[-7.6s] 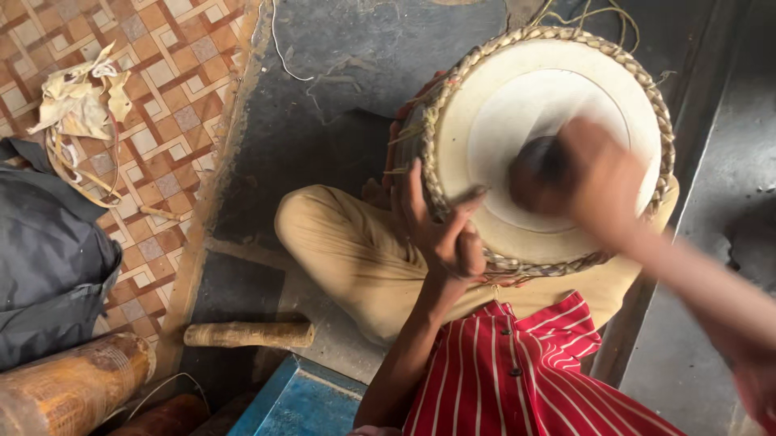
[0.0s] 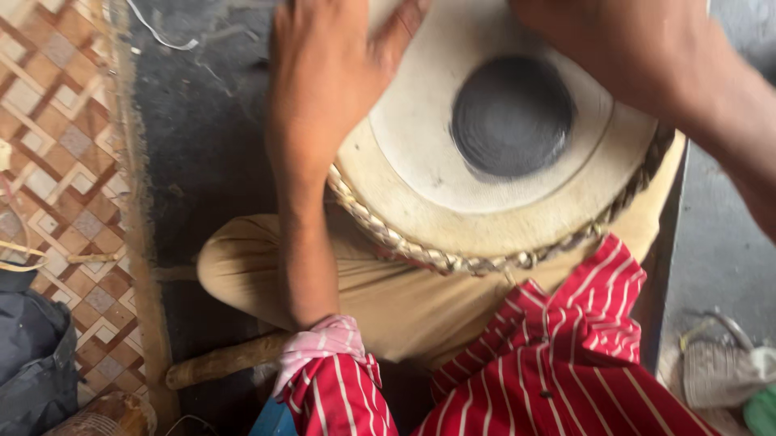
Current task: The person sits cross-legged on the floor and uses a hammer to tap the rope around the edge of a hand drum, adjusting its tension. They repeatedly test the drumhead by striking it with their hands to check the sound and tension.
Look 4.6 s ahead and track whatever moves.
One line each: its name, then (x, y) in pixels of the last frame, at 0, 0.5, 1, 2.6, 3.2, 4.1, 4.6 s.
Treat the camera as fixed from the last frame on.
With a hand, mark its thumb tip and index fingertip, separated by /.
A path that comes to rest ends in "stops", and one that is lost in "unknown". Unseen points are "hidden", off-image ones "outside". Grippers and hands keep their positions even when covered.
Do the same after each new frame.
smooth black stone: hidden (453, 151) hidden hidden outside (563, 100) (591, 20)
left hand: (423, 10)/outside outside outside (399, 3)/outside outside outside outside

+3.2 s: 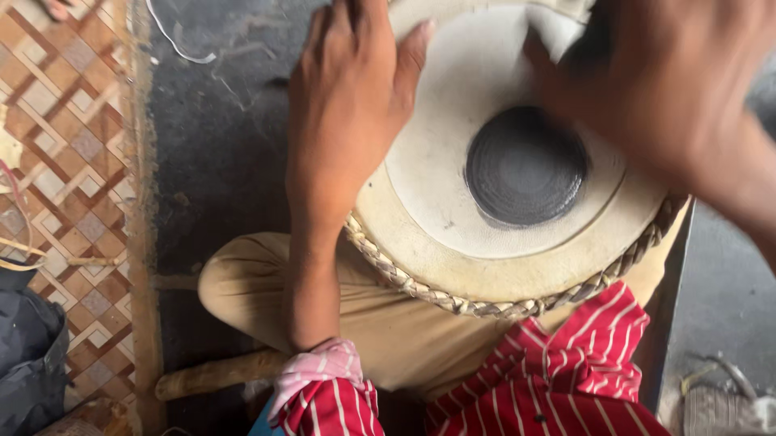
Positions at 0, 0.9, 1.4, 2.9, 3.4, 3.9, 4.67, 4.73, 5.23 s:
hand drum with braided rim: (509, 133) (513, 135) (511, 134) (508, 132) (481, 128) (479, 127) (477, 129) (478, 132) (479, 136)
smooth black stone: (592, 46) (576, 147) (608, 73) hidden hidden hidden hidden hidden hidden
left hand: (425, 29)/outside (427, 35)/(388, 11) (422, 28)/outside (493, 125)/outside (517, 97)/(522, 38) (493, 44)/outside outside/(457, 7) (516, 85)/(503, 96) (512, 65)/(500, 78)
right hand: (542, 103)/(593, 81) (529, 151)/(587, 132) (518, 162)/(588, 151) unknown

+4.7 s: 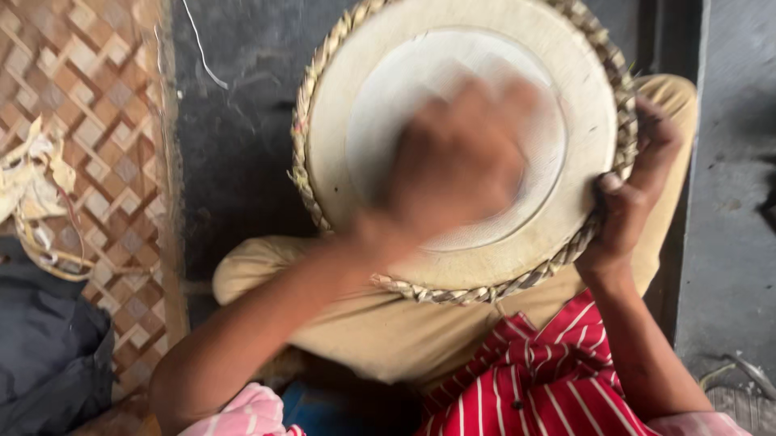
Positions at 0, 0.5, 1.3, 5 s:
left hand: (484, 96)/(475, 107) (481, 78)/(472, 90) (416, 4)/(413, 19) (466, 117)/(465, 129)
right hand: (608, 184)/(637, 109) (609, 182)/(636, 108) (595, 183)/(633, 109) (602, 194)/(644, 148)

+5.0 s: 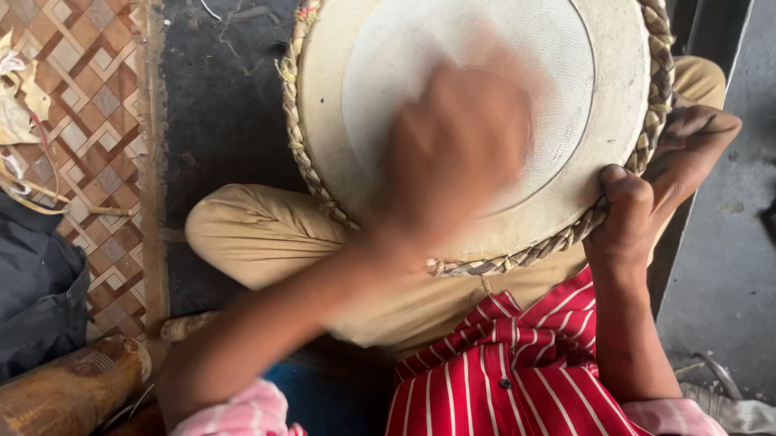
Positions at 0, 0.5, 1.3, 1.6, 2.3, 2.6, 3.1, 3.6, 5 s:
hand drum with braided rim: (475, 91) (477, 88) (475, 90) (475, 90) (493, 95) (499, 103) (501, 92) (511, 87) (514, 86)
smooth black stone: hidden hidden (723, 107) (518, 209) outside (513, 123) outside (521, 122) (515, 59)
left hand: (488, 77)/(484, 90) (473, 55)/(472, 69) (515, 170)/(510, 164) (319, 17)/outside (361, 21)/outside (392, 34)/outside (405, 10)/outside (408, 27)/outside (406, 8)/outside
right hand: (618, 179)/(672, 133) (619, 173)/(676, 140) (575, 180)/(689, 136) (476, 215)/(535, 125) (547, 56)/(588, 18) (476, 120)/(519, 90) (528, 12)/outside (540, 95)/(539, 37) (462, 72)/(510, 2)

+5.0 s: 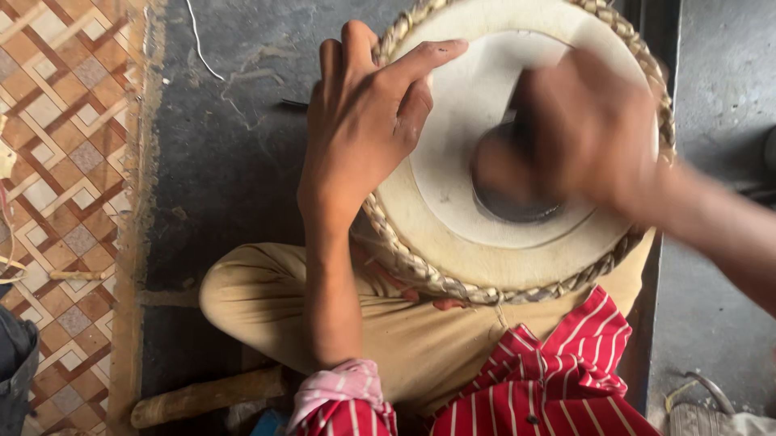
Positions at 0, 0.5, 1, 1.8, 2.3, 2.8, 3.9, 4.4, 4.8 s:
hand drum with braided rim: (515, 143) (516, 144) (518, 150) (509, 151) (515, 147) (513, 148) (509, 154) stops
smooth black stone: (525, 121) (510, 109) (477, 225) (510, 68) (510, 149) (539, 89) hidden hidden hidden
left hand: (420, 80)/(450, 33) (431, 50)/outside (448, 69)/(449, 7) (431, 62)/(433, 4) (436, 64)/(438, 11) (441, 56)/(442, 1) (427, 73)/(433, 16) (415, 81)/(425, 19) (423, 83)/(428, 19)
right hand: (476, 131)/(521, 79) (496, 74)/(524, 40) (481, 185)/(499, 170) (484, 102)/(475, 54) (504, 148)/(507, 84) (519, 103)/(551, 73) (648, 235)/(660, 234) (637, 237)/(640, 227) (690, 142)/(680, 137)

